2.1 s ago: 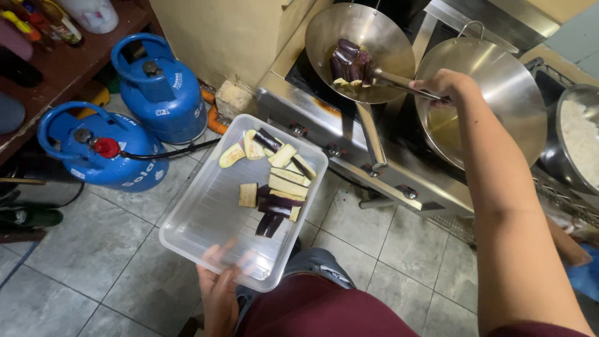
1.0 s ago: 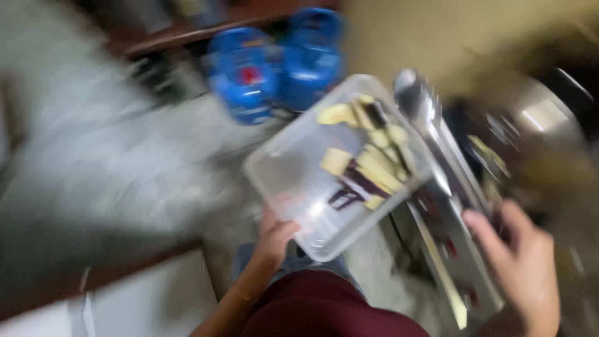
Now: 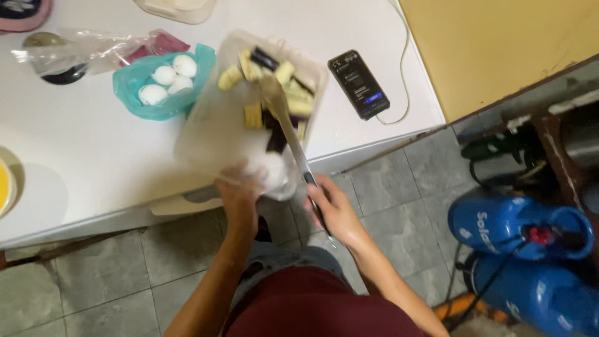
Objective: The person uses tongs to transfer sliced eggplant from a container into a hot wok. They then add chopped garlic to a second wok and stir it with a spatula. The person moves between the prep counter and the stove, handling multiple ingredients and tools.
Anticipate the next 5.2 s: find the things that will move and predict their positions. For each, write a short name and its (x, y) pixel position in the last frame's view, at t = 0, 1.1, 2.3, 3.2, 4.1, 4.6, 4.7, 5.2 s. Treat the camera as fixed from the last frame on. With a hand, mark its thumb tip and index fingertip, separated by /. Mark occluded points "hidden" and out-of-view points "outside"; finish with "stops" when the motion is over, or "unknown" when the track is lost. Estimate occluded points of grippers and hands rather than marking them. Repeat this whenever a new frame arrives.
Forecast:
clear plastic container of sliced eggplant: (253, 112) (254, 78) (254, 78) (254, 78) hidden hidden hidden hidden
metal tongs: (294, 145) (288, 88) (293, 73) hidden hidden hidden hidden hidden
teal plastic bag of eggshells: (165, 82) (165, 82) (194, 74) (105, 97) outside outside outside outside
left hand: (256, 177)/(237, 164) (265, 188)/(281, 191) (128, 150)/(129, 146) (74, 95)/(58, 85) outside outside outside outside
right hand: (310, 189)/(304, 185) (285, 126)/(293, 122) (221, 56)/(227, 36) (98, 58)/(83, 56) outside outside outside outside

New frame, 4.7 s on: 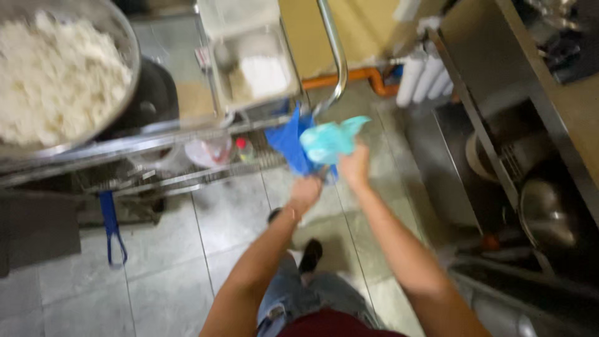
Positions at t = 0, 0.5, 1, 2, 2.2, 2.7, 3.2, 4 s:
teal plastic bag of eggshells: (329, 141) (272, 160) hidden hidden hidden hidden hidden hidden
blue plastic trash bag: (293, 142) (314, 176) hidden hidden hidden hidden hidden hidden
left hand: (319, 186)/(319, 184) (309, 217)/(310, 212) (389, 261)/(399, 254) outside outside outside outside outside
right hand: (340, 147)/(341, 138) (278, 169)/(280, 164) (457, 312)/(472, 314) outside outside outside outside outside

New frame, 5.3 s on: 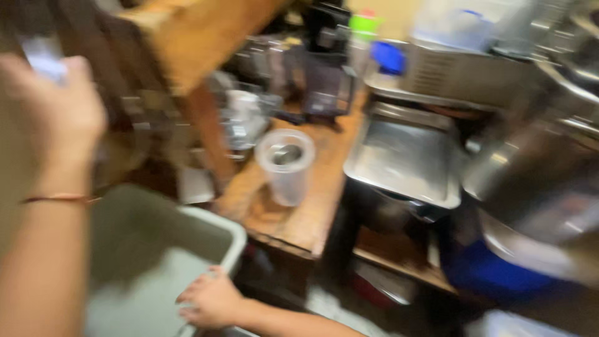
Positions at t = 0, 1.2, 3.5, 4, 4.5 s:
black-handled metal utensil: (45, 61) outside hidden hidden hidden
left hand: (62, 57)/outside outside outside outside unknown
right hand: (183, 316)/(181, 305) outside/(7, 38) (174, 271)/(163, 265) unknown

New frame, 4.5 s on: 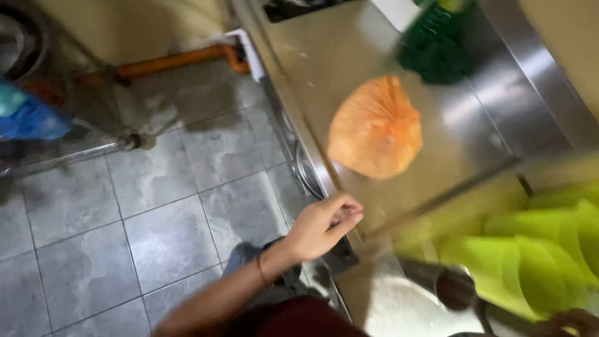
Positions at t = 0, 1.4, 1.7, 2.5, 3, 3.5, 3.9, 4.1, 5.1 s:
perforated metal spatula: hidden (40, 141) (52, 264) outside outside outside outside outside outside
left hand: (359, 221)/(359, 213) (29, 144)/(35, 135) (41, 263)/(43, 254) outside outside outside outside outside outside
right hand: (598, 304)/(594, 294) (95, 109)/(94, 125) (69, 195)/(72, 204) outside outside outside outside outside outside

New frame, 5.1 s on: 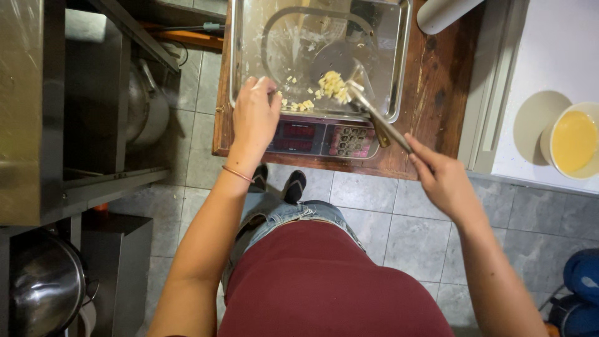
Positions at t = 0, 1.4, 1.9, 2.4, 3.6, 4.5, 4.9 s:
perforated metal spatula: (367, 105) (343, 97) (334, 100) (359, 102) (337, 102) (339, 106) (337, 107)
chopped garlic: (333, 86) (295, 72) (296, 87) (318, 83) (294, 86) (302, 95) (301, 93)
left hand: (279, 98)/(273, 91) (292, 102)/(279, 89) (280, 87)/(275, 80) (258, 90)/(253, 85) (270, 78)/(260, 73) (291, 108)/(283, 102) (291, 92)/(281, 86)
right hand: (410, 159)/(409, 133) (392, 136)/(382, 112) (389, 137)/(383, 114) (418, 148)/(410, 125) (398, 139)/(386, 118) (402, 142)/(387, 118) (400, 141)/(388, 123)

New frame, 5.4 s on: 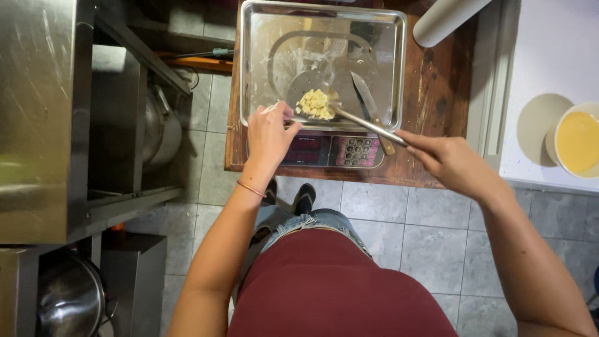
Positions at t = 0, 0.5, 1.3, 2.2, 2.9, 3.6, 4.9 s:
perforated metal spatula: (350, 117) (347, 122) (368, 123) (366, 118) (362, 119) (450, 196) outside
chopped garlic: (315, 104) (312, 113) (331, 111) (329, 105) (325, 109) (424, 150) outside
left hand: (299, 124)/(290, 116) (301, 120)/(295, 115) (305, 127)/(298, 121) (303, 122)/(295, 118) (312, 113)/(304, 114) (330, 119)/(334, 112) outside
right hand: (413, 152)/(399, 130) (405, 154)/(394, 135) (428, 159)/(415, 139) (425, 149)/(416, 132) (422, 146)/(410, 132) (486, 266)/(483, 244) outside

